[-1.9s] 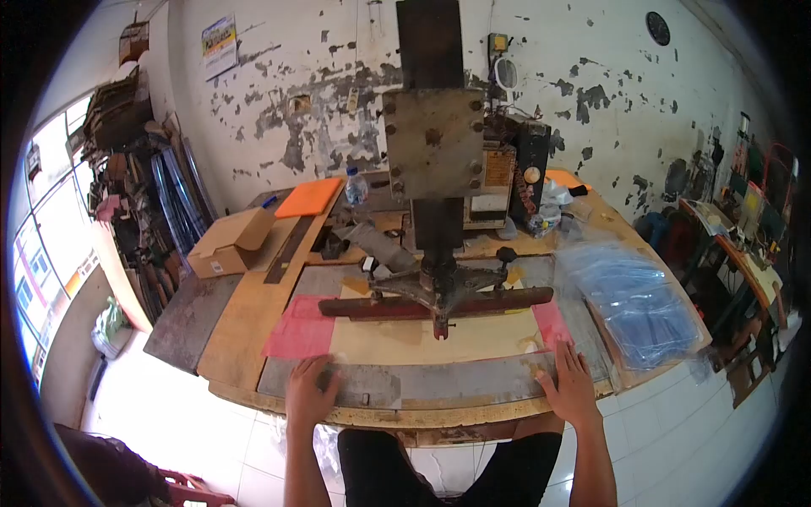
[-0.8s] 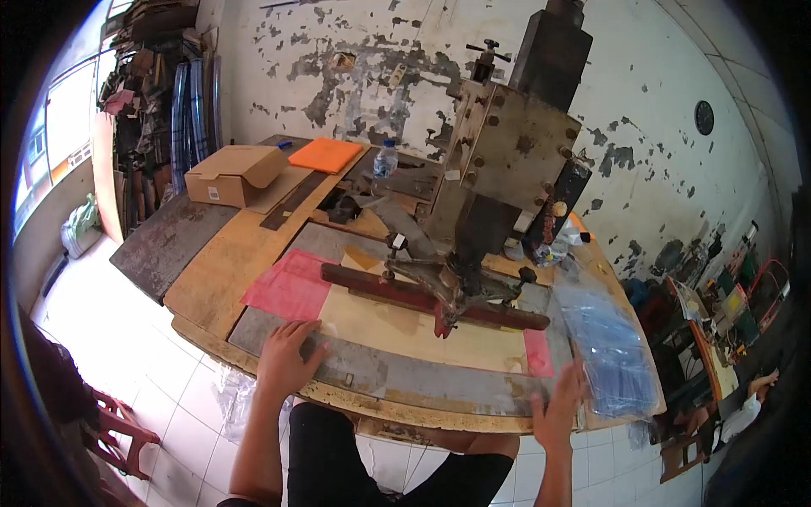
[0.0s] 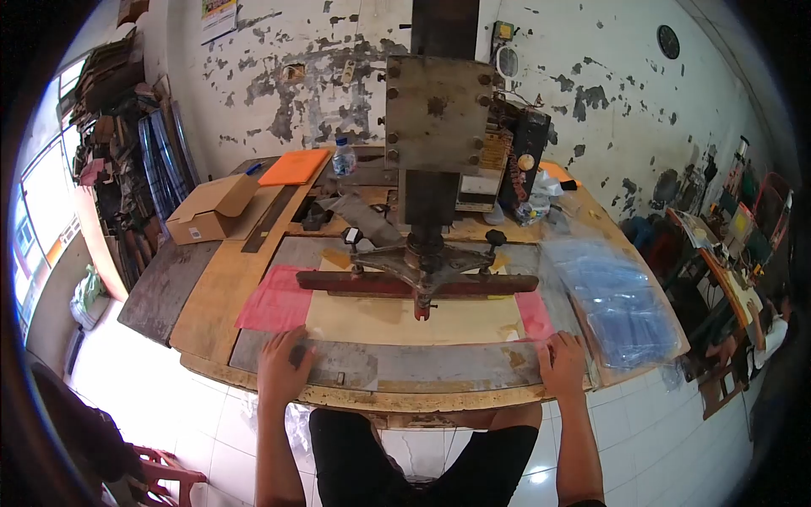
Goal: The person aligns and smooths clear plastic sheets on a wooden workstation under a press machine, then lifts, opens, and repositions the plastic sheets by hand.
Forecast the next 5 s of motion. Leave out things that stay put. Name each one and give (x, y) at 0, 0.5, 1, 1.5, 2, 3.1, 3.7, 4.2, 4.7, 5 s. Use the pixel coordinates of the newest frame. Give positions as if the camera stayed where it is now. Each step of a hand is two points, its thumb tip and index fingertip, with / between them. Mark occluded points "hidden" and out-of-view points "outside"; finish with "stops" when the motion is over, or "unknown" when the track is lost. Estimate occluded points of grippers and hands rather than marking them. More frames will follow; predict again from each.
clear plastic sheet: hidden hidden hidden (619, 308) (647, 291) (629, 402) (533, 402) (469, 434) (404, 462) (389, 465)
left hand: (312, 351)/(303, 330) (320, 358)/(313, 341) (317, 358)/(311, 342) (314, 357)/(309, 340) (313, 359)/(308, 341) (489, 426)/(490, 405) (414, 365)/(410, 379) (371, 385)/(384, 403) (334, 375)/(339, 398) (318, 369)/(321, 392)
right hand: (540, 346)/(548, 350) (534, 348)/(543, 350) (525, 365)/(545, 334) (621, 334)/(631, 320) (711, 254)/(702, 259) unknown

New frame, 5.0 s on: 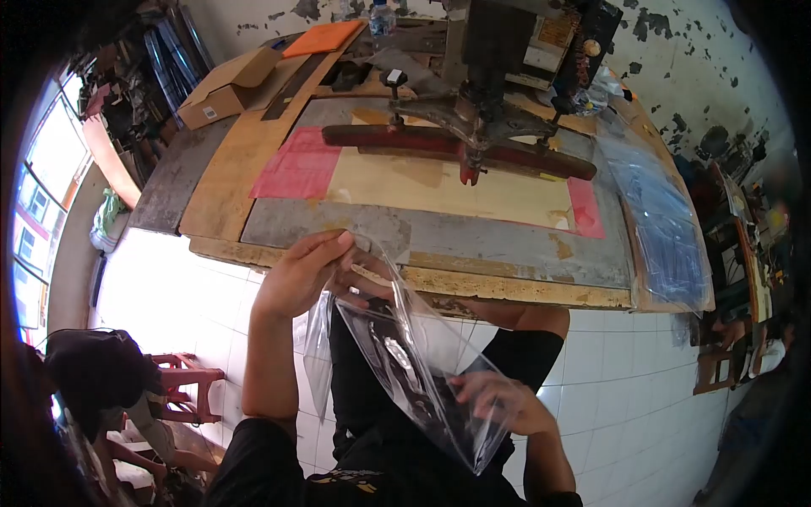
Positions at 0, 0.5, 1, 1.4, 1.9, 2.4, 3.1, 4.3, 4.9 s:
clear plastic sheet: (416, 361) (440, 346) (428, 335) (420, 352) (416, 334) (451, 362) (530, 397) (427, 411) (465, 385)
left hand: (341, 233)/(343, 264) (351, 257)/(402, 278) (355, 269)/(355, 297) (358, 295)/(425, 290) (335, 293)/(357, 329) (389, 318)/(398, 328) (465, 335)/(470, 326) (441, 381)/(464, 360) (419, 369)/(418, 356)
right hand: (481, 419)/(472, 405) (609, 336)/(625, 317) (514, 345)/(515, 336) (488, 353)/(498, 336) (500, 325)/(499, 323) (581, 346)/(579, 349) (606, 347)/(604, 345) (463, 378)/(469, 346) (533, 333)/(527, 322)

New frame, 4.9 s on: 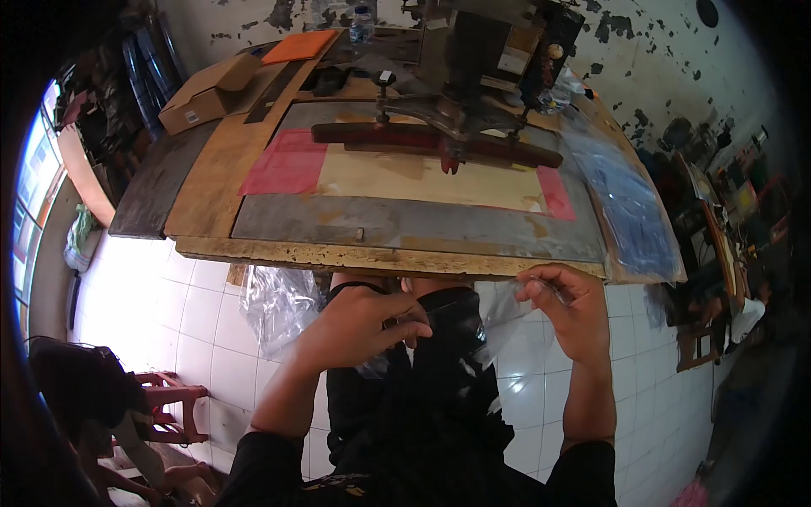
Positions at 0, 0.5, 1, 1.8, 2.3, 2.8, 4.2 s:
clear plastic sheet: (471, 342) (478, 332) (493, 311) (497, 311) (498, 311) (500, 313) (451, 230)
left hand: (426, 333)/(422, 323) (423, 312)/(434, 309) (396, 286)/(394, 253) (408, 277)/(410, 233) (406, 272)/(411, 243) (401, 265)/(407, 244) (373, 175)/(384, 167)
right hand: (527, 285)/(519, 278) (537, 272)/(529, 269) (590, 238)/(582, 237) (606, 242)/(598, 243) (608, 242)/(599, 244) (609, 243)/(600, 245) (514, 184)/(515, 181)

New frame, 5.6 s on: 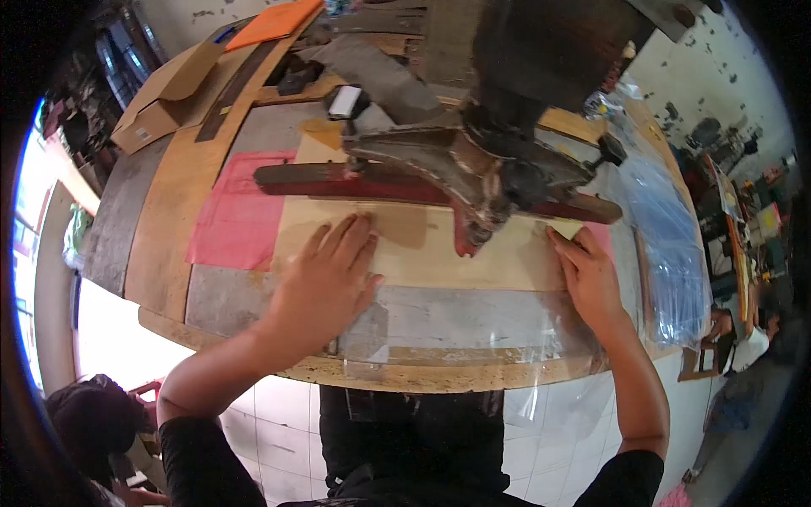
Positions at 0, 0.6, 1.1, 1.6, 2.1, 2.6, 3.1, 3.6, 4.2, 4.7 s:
clear plastic sheet: (466, 311) (451, 309) (453, 315) (456, 321) (460, 327) (463, 312) (458, 319) stops
left hand: (373, 280)/(371, 233) (376, 278)/(366, 231) (376, 277)/(368, 234) (348, 302)/(344, 261) (336, 340)/(327, 292) (369, 304)/(358, 252) (367, 302)/(358, 258) (360, 303)/(358, 257) (343, 348)/(341, 301) (342, 347)/(339, 305)
right hand: (561, 256)/(548, 233) (564, 252)/(551, 229) (566, 257)/(554, 233) (570, 315)/(573, 285) (568, 349)/(582, 315) (525, 282)/(533, 242) (523, 285)/(530, 243) (526, 286)/(533, 241) (537, 356)/(551, 312) (539, 354)/(556, 316)

